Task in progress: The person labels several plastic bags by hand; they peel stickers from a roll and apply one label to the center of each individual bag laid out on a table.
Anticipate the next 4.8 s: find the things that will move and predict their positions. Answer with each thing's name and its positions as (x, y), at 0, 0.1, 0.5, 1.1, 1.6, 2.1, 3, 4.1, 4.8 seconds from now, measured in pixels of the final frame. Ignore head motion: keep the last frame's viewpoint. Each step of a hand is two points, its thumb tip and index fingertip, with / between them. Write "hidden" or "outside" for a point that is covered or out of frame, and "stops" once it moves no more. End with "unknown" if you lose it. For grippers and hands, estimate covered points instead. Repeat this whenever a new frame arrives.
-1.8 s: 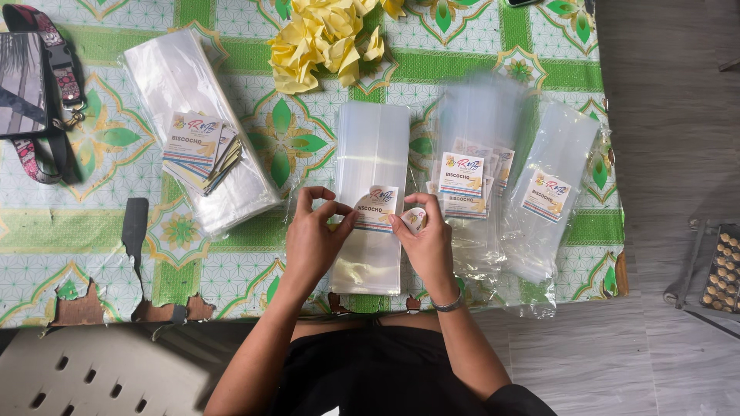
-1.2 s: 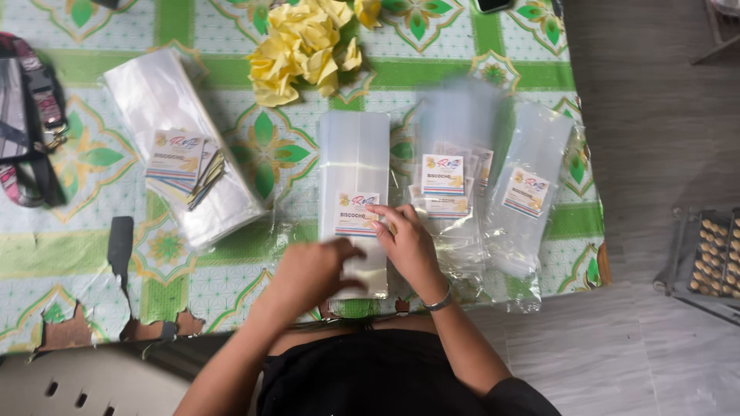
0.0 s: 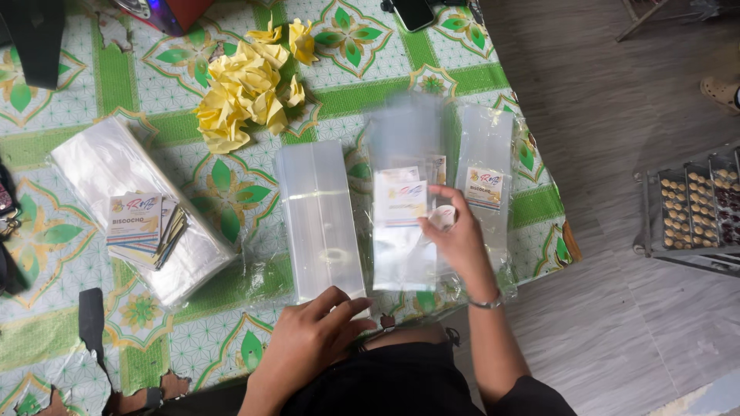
curled bundle of stickers: (443, 216) (446, 217) (406, 260) (376, 277) (373, 277) (368, 269) (362, 271) (386, 241) (366, 227)
square Biscocho sticker: hidden hidden hidden hidden hidden hidden (314, 237) (341, 239) (322, 229)
left hand: (365, 328)/(364, 306) (367, 324)/(364, 307) (357, 276)/(353, 266) (342, 301)/(345, 299) (341, 288)/(339, 290) (335, 286)/(333, 278) (329, 269)/(323, 267) (320, 269)/(307, 263) (303, 237)/(293, 236)
right hand: (418, 223)/(429, 190) (424, 228)/(439, 195) (382, 265)/(377, 255) (351, 296)/(352, 283) (350, 286)/(348, 280) (344, 280)/(347, 270) (335, 264)/(339, 255) (360, 246)/(367, 230) (344, 232)/(356, 219)

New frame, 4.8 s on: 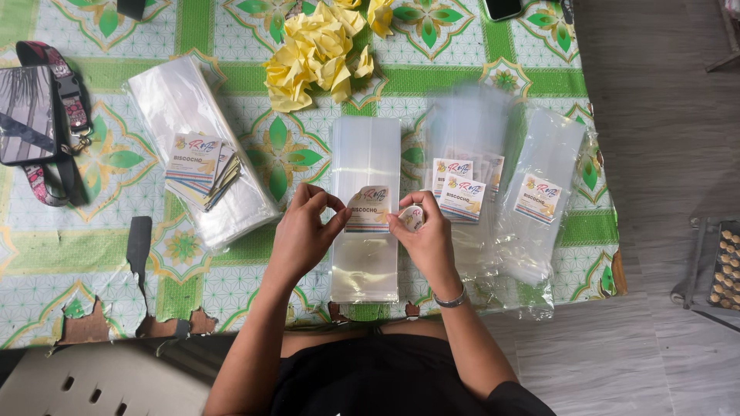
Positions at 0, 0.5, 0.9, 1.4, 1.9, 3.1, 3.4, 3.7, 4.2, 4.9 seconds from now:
curled bundle of stickers: (412, 216) (407, 229) (405, 225) (486, 203) (428, 243) (409, 250) (403, 251) (429, 256) (404, 260) (437, 247)
clear plastic bag: (367, 208) (367, 208) (367, 208) (444, 181) stops
square Biscocho sticker: (369, 209) (369, 220) (368, 223) (446, 195) stops
square Biscocho sticker: hidden hidden hidden hidden hidden hidden hidden (370, 210) (373, 211) (376, 233)
crumpled yellow backing paper: hidden hidden hidden hidden hidden hidden hidden hidden (373, 209) (275, 257)
left hand: (351, 213)/(339, 210) (350, 223)/(327, 211) (347, 209)/(333, 207) (333, 231)/(317, 235) (374, 243)/(371, 237) (373, 261)/(371, 255) (372, 256)/(365, 253) (345, 232)/(338, 228) (369, 249)/(363, 242) (284, 241)/(277, 227)
right hand: (389, 217)/(404, 206) (382, 231)/(392, 212) (378, 227)/(391, 208) (459, 200)/(475, 187) (406, 242)/(401, 230) (384, 255)/(387, 247) (382, 254)/(387, 241) (396, 243)/(410, 229) (376, 252)/(392, 232) (408, 249)/(422, 234)

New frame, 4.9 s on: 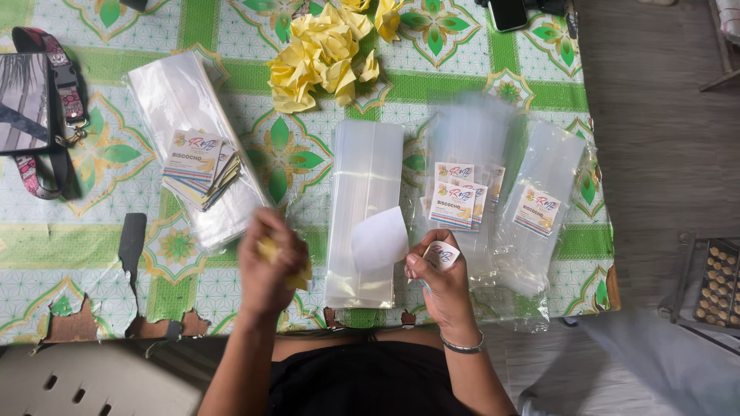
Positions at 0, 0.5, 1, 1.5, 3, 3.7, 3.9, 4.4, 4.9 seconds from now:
curled bundle of stickers: (441, 255) (437, 248) (415, 229) (400, 234) (420, 250) (526, 229) (490, 245) (425, 262) (419, 271)
clear plastic bag: (364, 213) (364, 213) (364, 213) (364, 213) (366, 209) (452, 199) stops
square Biscocho sticker: (379, 239) (384, 236) (374, 223) (369, 226) (362, 235) (451, 214) stops
crumpled yellow backing paper: (280, 261) hidden hidden hidden hidden hidden hidden (356, 270) (362, 269)
left hand: (290, 246)/(283, 231) (360, 239)/(352, 234) (354, 220)/(347, 220) (357, 197)/(335, 185) (370, 282)/(354, 276) (374, 289)/(391, 270) (385, 271)/(392, 259) (387, 265)/(388, 257) (390, 283)/(385, 275)
right hand: (411, 257)/(425, 242) (402, 245)/(413, 226) (391, 228)/(409, 212) (384, 239)/(385, 218) (398, 246)/(407, 233) (508, 215)/(526, 205) (472, 235)/(474, 221) (399, 265)/(407, 250) (396, 281)/(401, 267)

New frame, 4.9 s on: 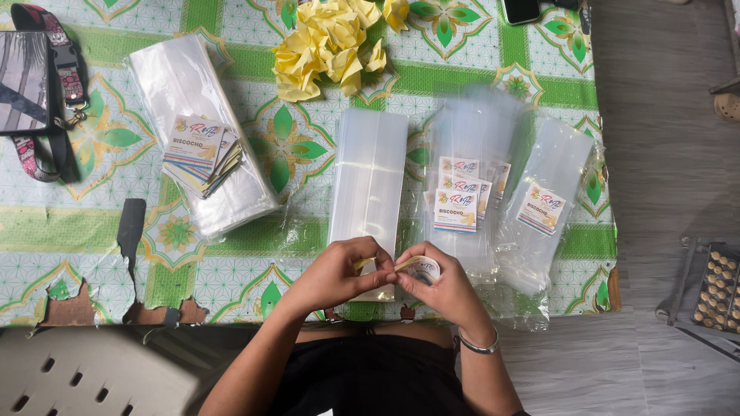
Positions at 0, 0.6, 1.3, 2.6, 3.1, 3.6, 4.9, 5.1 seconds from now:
curled bundle of stickers: (421, 268) (422, 258) (450, 250) (442, 250) (442, 243) (428, 214) (417, 226) (434, 224)
clear plastic bag: (368, 203) (368, 203) (368, 203) (368, 203) (368, 203) (368, 203) (369, 207) (388, 205)
square Biscocho sticker: hidden hidden (385, 220) (394, 252) (384, 238) (371, 202) (376, 216) (393, 211)
crumpled yellow backing paper: (363, 265) (367, 266) (342, 235) (266, 238) (295, 223) (318, 212) hidden hidden
left hand: (392, 279)/(387, 271) (389, 268)/(387, 261) (359, 237)/(354, 233) (274, 213)/(272, 212) (368, 240)/(364, 232) (350, 207)/(344, 204) (348, 179)/(335, 180) (348, 178)/(335, 180)
right hand: (397, 277)/(402, 263) (398, 262)/(401, 251) (417, 238)/(432, 227) (413, 258)/(427, 240) (409, 242)/(423, 228) (397, 212)/(413, 200) (389, 224)/(412, 204) (409, 219)/(427, 200)

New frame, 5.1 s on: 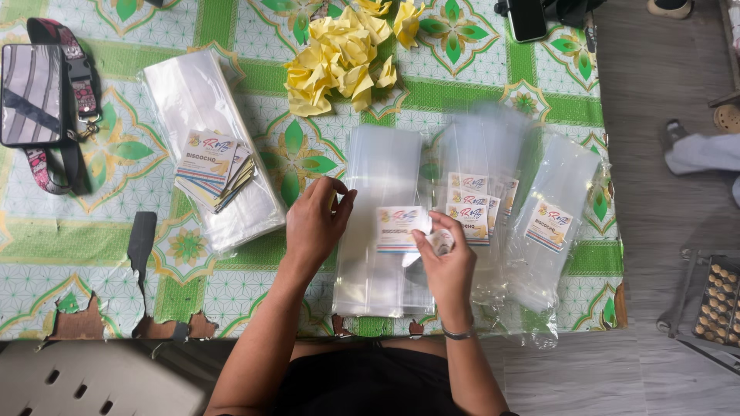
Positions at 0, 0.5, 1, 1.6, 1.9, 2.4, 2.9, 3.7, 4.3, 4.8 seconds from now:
curled bundle of stickers: (439, 239) (530, 234) (420, 244) (415, 241) (420, 241) (411, 243) (453, 221) (433, 230) (462, 232) (453, 230)
clear plastic bag: (394, 222) (461, 203) stops
square Biscocho sticker: (400, 229) (457, 218) stops
square Biscocho sticker: hidden hidden hidden hidden hidden hidden (382, 193) (384, 227) (424, 217) (404, 205)
crumpled yellow backing paper: hidden hidden (356, 225) (359, 232) (359, 235) (345, 222) (331, 210) (339, 227) (346, 225) (351, 223)
left hand: (354, 194)/(340, 195) (352, 193)/(338, 195) (385, 225)/(382, 221) (387, 237)/(382, 236) (388, 244)/(385, 237) (381, 243)/(379, 236) (356, 207)/(351, 206) (358, 229)/(358, 229) (402, 248)/(385, 226) (381, 224)/(377, 215)
right hand: (414, 234)/(432, 214) (509, 223)/(531, 211) (401, 243)/(402, 224) (395, 240)/(393, 231) (397, 238)/(399, 233) (391, 240)/(395, 234) (419, 217)/(435, 200) (405, 227)/(423, 218) (431, 226)/(448, 219) (422, 220)/(441, 209)

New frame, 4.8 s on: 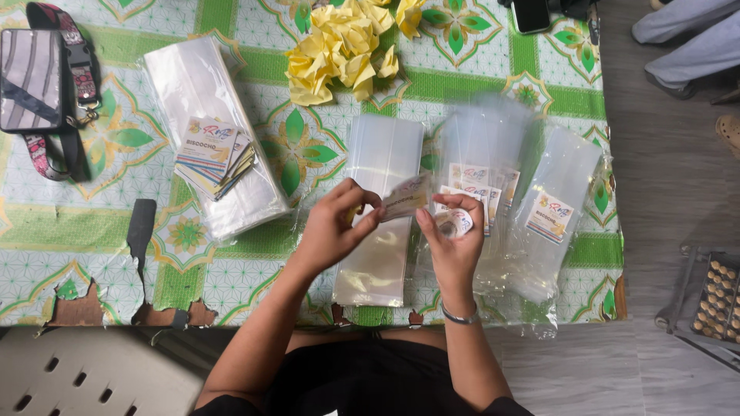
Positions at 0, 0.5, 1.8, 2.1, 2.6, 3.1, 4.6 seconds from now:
curled bundle of stickers: (454, 223) (420, 225) (426, 219) (426, 218) (505, 213) (491, 221) (426, 223)
clear plastic bag: (378, 209) (378, 209) (378, 209) (379, 211) (458, 199) (436, 210) (471, 197)
square Biscocho sticker: (405, 198) (381, 218) (382, 223) (386, 222) (455, 214) (432, 220) (468, 210)
crumpled yellow backing paper: (351, 214) (341, 212) (336, 193) (339, 198) (346, 206) (353, 215) (349, 221)
left hand: (382, 215)/(377, 206) (361, 220)/(350, 215) (358, 184)/(342, 187) (357, 185)/(342, 187) (356, 186)/(343, 187) (379, 213)/(383, 211) (383, 217)/(384, 210)
right hand: (423, 213)/(443, 202) (395, 222)/(414, 212) (396, 223)/(423, 201) (402, 221)/(419, 193) (481, 206)/(495, 201) (463, 214)/(474, 204) (398, 225)/(403, 206)

